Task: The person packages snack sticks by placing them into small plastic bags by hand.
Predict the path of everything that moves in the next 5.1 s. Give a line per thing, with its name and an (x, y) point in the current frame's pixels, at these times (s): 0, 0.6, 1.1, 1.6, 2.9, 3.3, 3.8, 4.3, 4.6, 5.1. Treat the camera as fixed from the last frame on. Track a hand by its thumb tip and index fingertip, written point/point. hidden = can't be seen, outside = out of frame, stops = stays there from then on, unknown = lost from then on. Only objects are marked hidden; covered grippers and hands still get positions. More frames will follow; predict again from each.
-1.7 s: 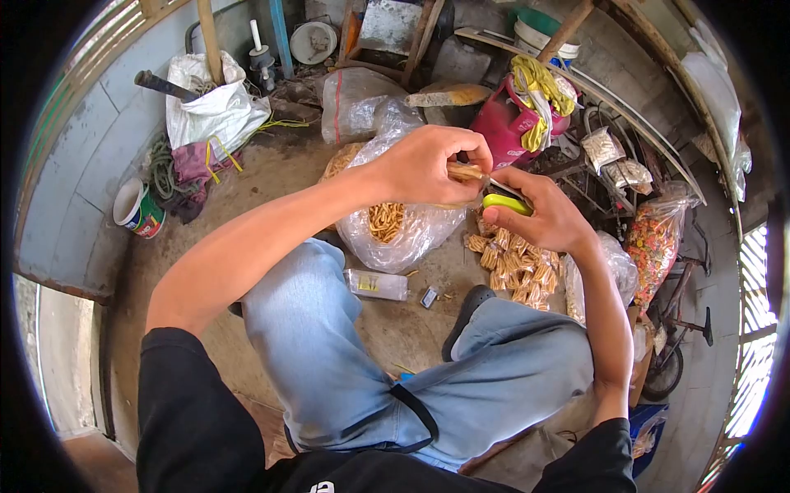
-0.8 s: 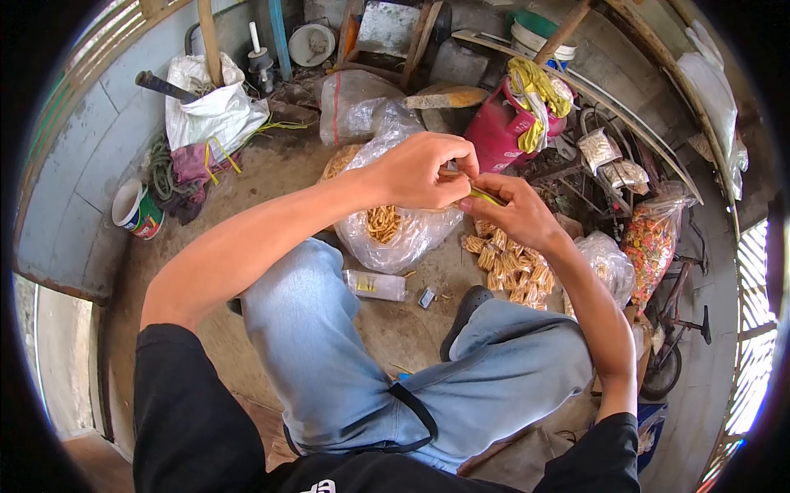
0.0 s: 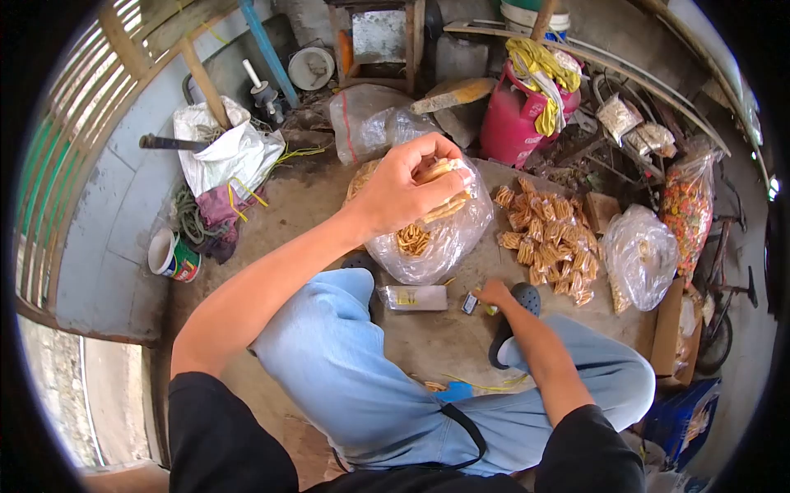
lime green stapler: (490, 307) (482, 325) (484, 316) stops
small filled packet of snack sticks: (442, 191) (461, 224) (483, 211) (563, 283) hidden hidden hidden hidden hidden hidden
left hand: (460, 178)/(464, 173) (469, 204)/(464, 202) (480, 187)/(476, 191) (490, 199)/(477, 195) (408, 219)/(397, 214) (400, 222)/(390, 217) (398, 225)/(390, 216) unknown
right hand: (469, 293)/(485, 291) (476, 300)/(491, 300) (489, 208)/(482, 204) (560, 278)/(560, 283) (445, 297)/(445, 294) (440, 293)/(440, 292) (439, 294)/(443, 294) (440, 297)/(442, 294) (440, 295)/(443, 295) (446, 293)/(452, 294)

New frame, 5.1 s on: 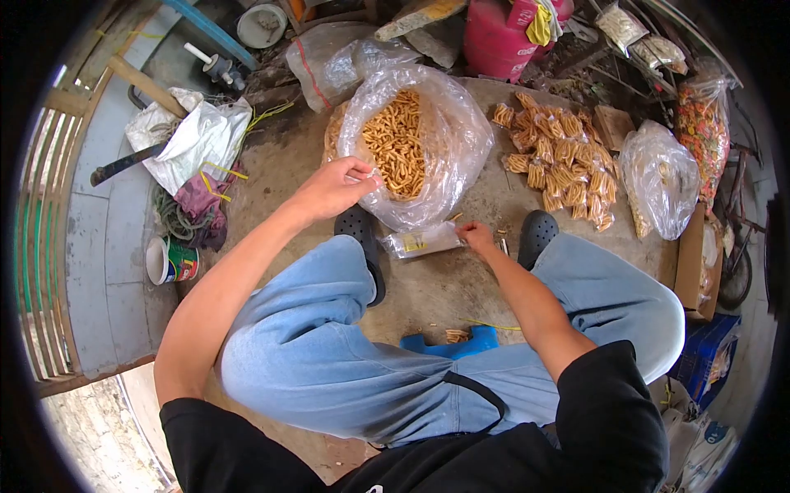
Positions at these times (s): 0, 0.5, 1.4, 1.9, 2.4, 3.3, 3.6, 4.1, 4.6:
small empty clear plastic bag: (452, 235) (471, 225) (470, 100) (493, 58) (480, 91) (421, 94) (396, 123) (370, 135) (385, 166)
left hand: (376, 182)/(368, 172) (392, 179)/(378, 167) (453, 120)/(448, 94) (434, 90)/(437, 85) (438, 105)/(440, 72) (393, 73)/(367, 43) (434, 147)/(408, 78) (382, 166)/(367, 134) (394, 190)/(385, 157)
right hand: (454, 231)/(461, 231) (479, 218)/(479, 213) (473, 82)/(526, 90) (584, 18)/(563, 18) (503, 110)/(476, 92) (456, 79)/(436, 67) (396, 103)/(390, 98) (403, 139)/(404, 135) (392, 201)/(383, 194)

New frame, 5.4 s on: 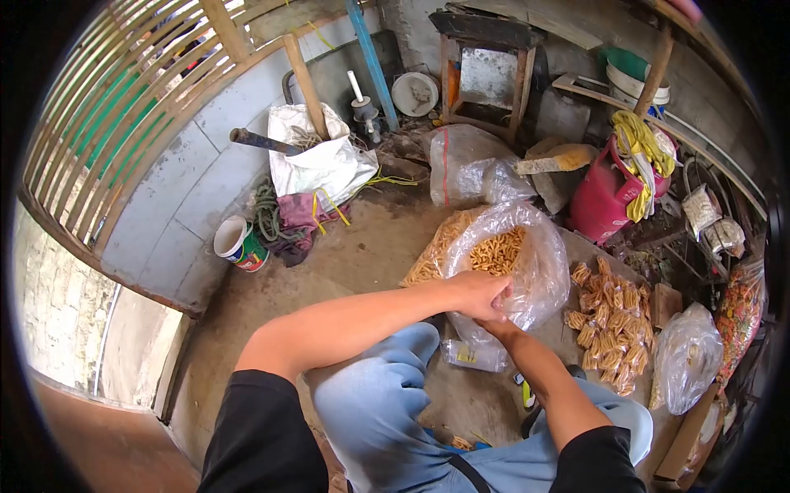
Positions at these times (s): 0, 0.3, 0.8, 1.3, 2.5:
small empty clear plastic bag: (504, 297) (503, 291) (504, 279) (518, 258) (528, 255)
left hand: (502, 321)/(505, 294) (504, 314)/(506, 286) (504, 304)/(505, 275) (529, 284)/(524, 253) (543, 282)/(545, 239)
right hand: (465, 306)/(463, 299) (474, 302)/(472, 295) (499, 287)/(499, 280) (544, 235)/(544, 228) (582, 261)/(581, 242)

